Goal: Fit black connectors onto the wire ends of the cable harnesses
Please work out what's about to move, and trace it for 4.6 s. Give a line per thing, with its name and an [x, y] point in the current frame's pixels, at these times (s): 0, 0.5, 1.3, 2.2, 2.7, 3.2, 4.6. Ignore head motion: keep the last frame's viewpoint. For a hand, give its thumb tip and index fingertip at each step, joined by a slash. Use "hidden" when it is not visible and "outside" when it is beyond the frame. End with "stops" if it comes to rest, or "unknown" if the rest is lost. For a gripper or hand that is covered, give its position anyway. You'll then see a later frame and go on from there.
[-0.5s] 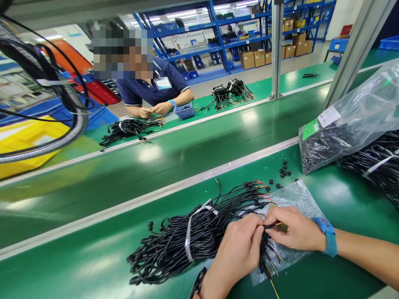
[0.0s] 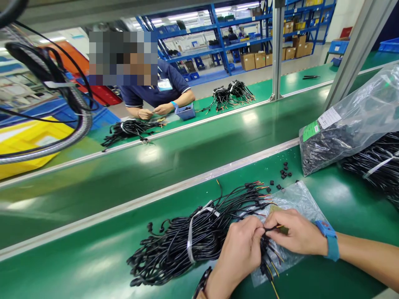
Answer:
small black connector: hidden hidden [283, 186] [274, 195] [277, 197] [276, 197] [282, 188]
left hand: [259, 228]/[261, 239] [263, 233]/[261, 248] [233, 215]/[239, 201] [219, 207]/[219, 201] [209, 206]/[213, 200] [225, 208]/[226, 204] [264, 225]/[267, 231]
right hand: [269, 233]/[268, 235] [273, 225]/[268, 218] [282, 186]/[283, 188] [277, 199]/[270, 195] [276, 198]/[275, 199] [276, 199]/[275, 200] [280, 190]/[280, 190]

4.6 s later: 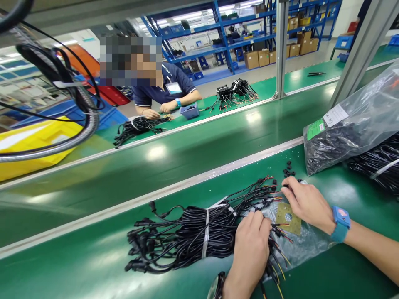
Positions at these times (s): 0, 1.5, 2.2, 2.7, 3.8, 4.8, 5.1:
tied bundle of black cable harnesses: [209, 233] [210, 228] [210, 227] [209, 227] [200, 234] stops
small black connector: [285, 187] [277, 191] [276, 190] [278, 189] [276, 196] [277, 195] [272, 205]
left hand: [267, 224]/[270, 231] [264, 211]/[265, 216] [269, 217]/[269, 224] [265, 209]/[265, 217] [257, 211]/[260, 213] [259, 211]/[262, 214] [262, 213]/[265, 212]
right hand: [283, 190]/[284, 189] [279, 193]/[277, 195] [278, 194]/[276, 195] [280, 192]/[278, 194] [278, 195]/[273, 196] [277, 195]/[274, 193] [274, 208]/[268, 204]

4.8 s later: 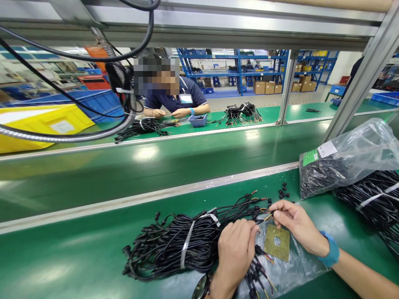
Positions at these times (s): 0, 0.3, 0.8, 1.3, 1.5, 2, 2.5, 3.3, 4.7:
small black connector: [272, 213] [267, 224] [264, 232] [263, 237] [262, 238] [264, 238] [264, 240] [265, 235] [265, 234]
left hand: [254, 227]/[256, 231] [256, 230]/[259, 230] [255, 235]/[260, 241] [254, 237]/[261, 245] [254, 237]/[260, 244] [254, 239]/[261, 245] [255, 239]/[261, 247] [254, 234]/[258, 243] [258, 236]/[261, 241]
right hand: [274, 213]/[270, 212] [269, 227]/[263, 222] [268, 236]/[263, 235] [269, 242]/[262, 240] [269, 243]/[261, 242] [269, 241]/[264, 241] [268, 245]/[264, 245] [269, 241]/[265, 241] [268, 241]/[263, 239]

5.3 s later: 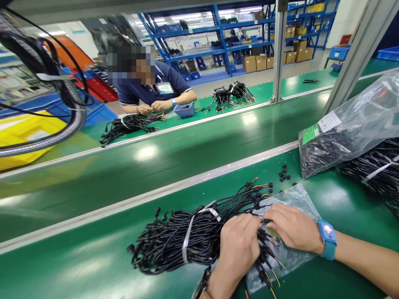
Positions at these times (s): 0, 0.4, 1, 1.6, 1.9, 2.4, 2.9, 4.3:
left hand: [252, 224]/[260, 232] [254, 227]/[262, 235] [255, 221]/[259, 223] [251, 222]/[256, 232] [250, 220]/[256, 226] [255, 217]/[260, 219] [253, 219]/[259, 226] [247, 224]/[253, 227]
right hand: [270, 224]/[264, 223] [268, 227]/[265, 228] [266, 223]/[263, 220] [263, 225]/[266, 228] [261, 227]/[262, 220] [265, 220]/[263, 217] [265, 222]/[263, 221] [287, 181]/[281, 182]

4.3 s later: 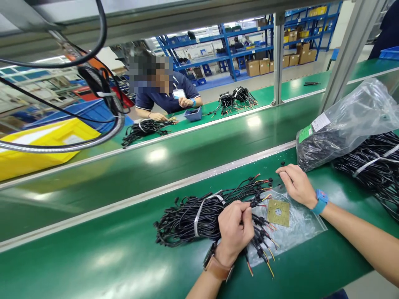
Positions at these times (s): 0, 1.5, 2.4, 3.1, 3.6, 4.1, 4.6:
tied bundle of black cable harnesses: [209, 216] [216, 217] [201, 251] [192, 246] [62, 255] [136, 235] [117, 207]
left hand: [247, 209]/[251, 211] [234, 231]/[239, 187] [203, 251]/[209, 221] [211, 225]/[211, 215] [74, 249]/[81, 235] [179, 186]/[176, 188] [155, 187]/[151, 188]
right hand: [282, 174]/[277, 176] [280, 174]/[276, 179] [280, 177]/[276, 182] [281, 183]/[278, 182] [277, 183]/[274, 186] [277, 178]/[272, 183] [274, 175]/[273, 184]

